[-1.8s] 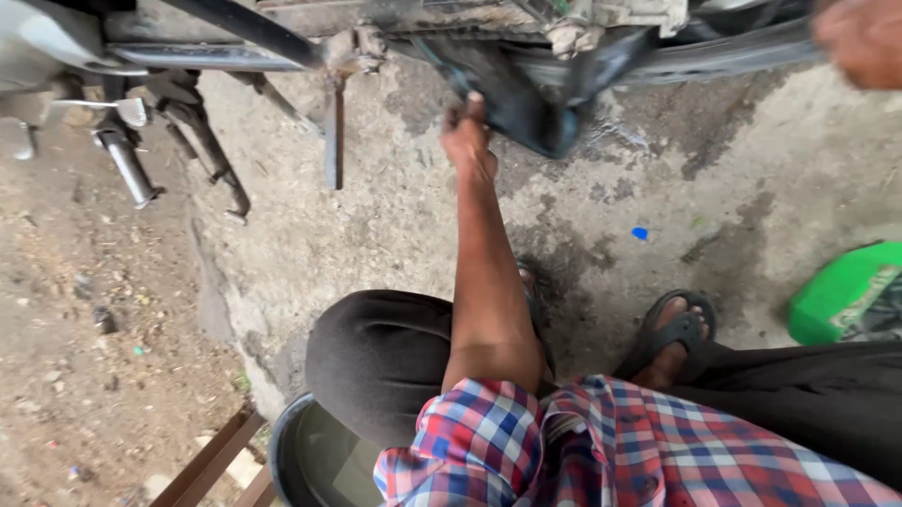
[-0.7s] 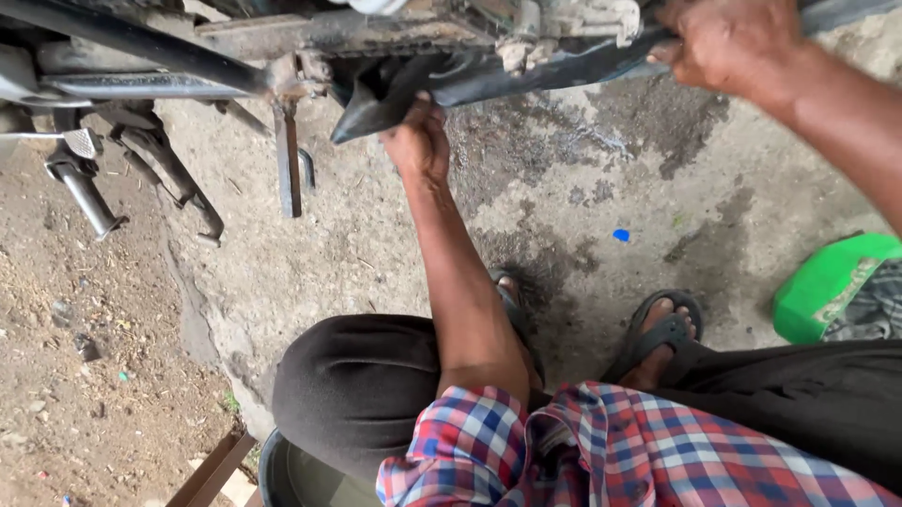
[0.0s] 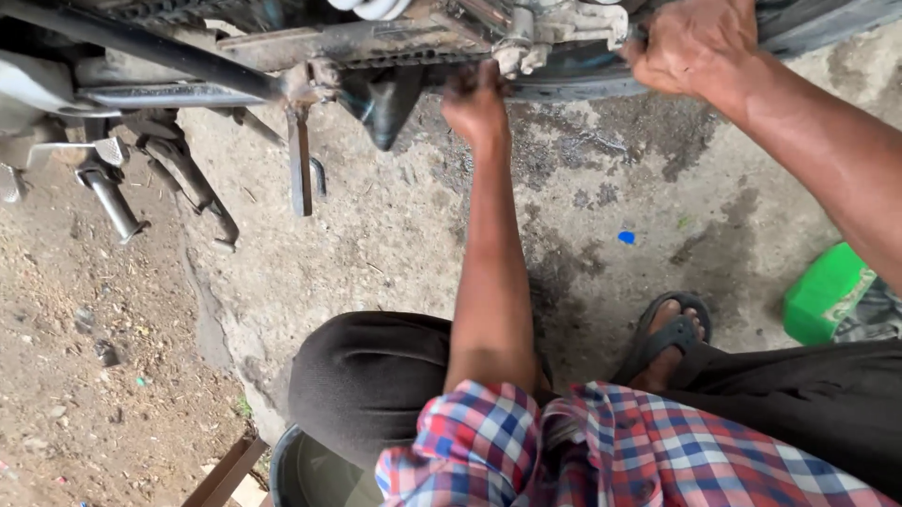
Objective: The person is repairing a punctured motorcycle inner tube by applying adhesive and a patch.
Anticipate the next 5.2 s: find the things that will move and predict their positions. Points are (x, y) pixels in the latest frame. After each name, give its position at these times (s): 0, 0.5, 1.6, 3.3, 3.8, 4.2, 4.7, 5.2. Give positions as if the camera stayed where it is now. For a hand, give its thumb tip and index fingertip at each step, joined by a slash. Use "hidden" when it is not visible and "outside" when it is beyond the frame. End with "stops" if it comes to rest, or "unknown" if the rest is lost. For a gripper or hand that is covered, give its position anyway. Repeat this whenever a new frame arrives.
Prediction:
black rubber inner tube: (423, 85) (430, 75) (456, 66) (582, 55) (476, 36) (430, 70) (417, 74) (475, 50)
motorcycle wheel with black tire: (592, 85) (591, 67) (604, 62) hidden hidden hidden (609, 40) (614, 54)
left hand: (488, 66)/(482, 65) (555, 74)/(537, 52) (561, 100)/(551, 55) (538, 75)/(522, 68) (447, 77)/(439, 62) (440, 54)/(448, 49) (569, 58)/(545, 24) (591, 84)/(562, 26)
right hand: (642, 45)/(675, 48) (637, 31)/(663, 32) (633, 95)/(619, 35) unknown

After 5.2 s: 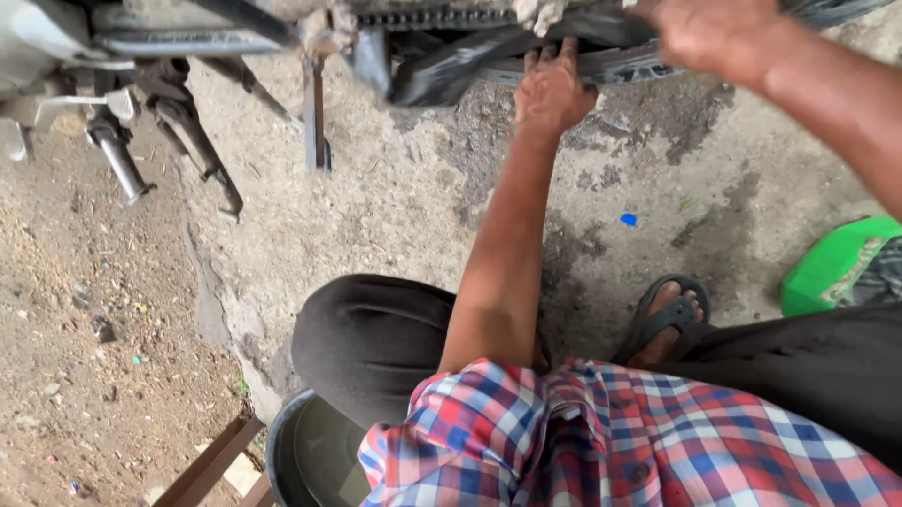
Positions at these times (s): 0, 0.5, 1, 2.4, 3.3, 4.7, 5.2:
black rubber inner tube: (479, 54) (497, 63) (492, 64) (493, 63) (486, 73) (611, 35) (649, 18)
motorcycle wheel with black tire: (620, 65) (603, 67) (616, 65) (706, 58) (704, 65) hidden (678, 42)
left hand: (594, 93)/(568, 34) (593, 100)/(561, 34) (583, 86)/(581, 54) (675, 95)/(690, 19) (664, 105)/(671, 27) (602, 65)/(591, 55) (652, 61)/(631, 51)
right hand: (675, 24)/(660, 17) (629, 78)/(605, 24) (655, 77)/(636, 37) (779, 50)/(803, 48) (773, 84)/(796, 57) unknown

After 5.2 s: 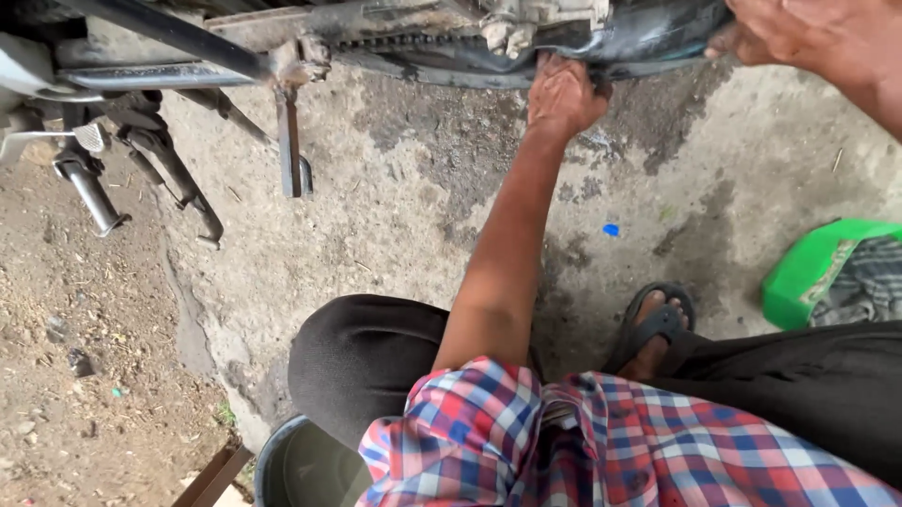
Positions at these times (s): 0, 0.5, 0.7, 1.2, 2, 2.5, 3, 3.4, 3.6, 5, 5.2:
black rubber inner tube: (599, 45) (543, 53) (520, 51) (520, 73) (556, 63) (533, 73) (616, 62) (604, 61) (598, 54) hidden hidden
motorcycle wheel with black tire: (627, 66) (614, 69) (634, 50) (624, 84) (609, 81) (612, 90) (626, 86) (626, 80) (613, 79) (611, 89) (624, 75)
left hand: (605, 85)/(585, 75) (608, 105)/(578, 54) (599, 101)/(591, 79) (610, 69)/(580, 44) (605, 124)/(581, 70) (611, 130)/(584, 71) (613, 116)/(600, 71) (604, 119)/(588, 63) (601, 116)/(586, 62) (576, 114)/(560, 76) (576, 91)/(567, 79)

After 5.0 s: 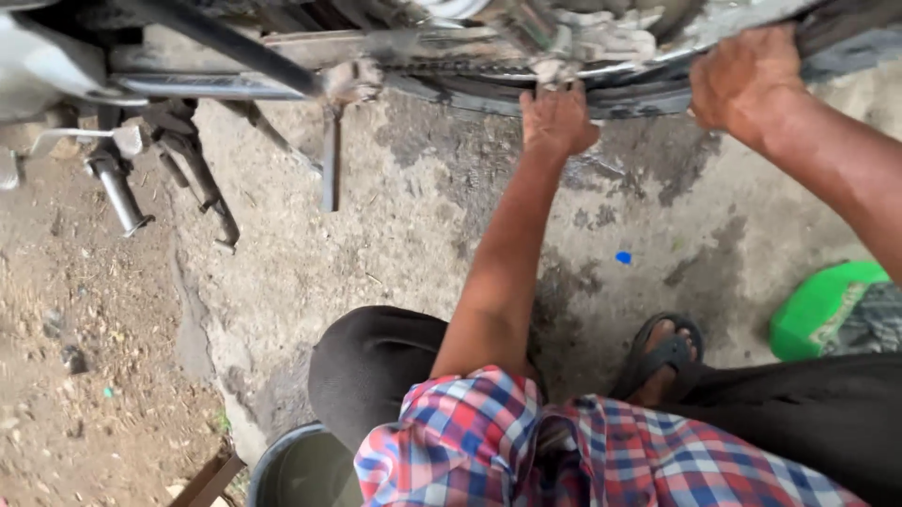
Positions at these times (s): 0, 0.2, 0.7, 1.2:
motorcycle wheel with black tire: (627, 101) (641, 88) (591, 89) (627, 90)
left hand: (591, 126)/(575, 88) (591, 103)/(582, 91) (689, 99)/(679, 28) (603, 113)/(617, 70)
right hand: (705, 96)/(725, 84) (727, 74)/(742, 69) (769, 54)/(772, 9) (691, 80)/(698, 52)

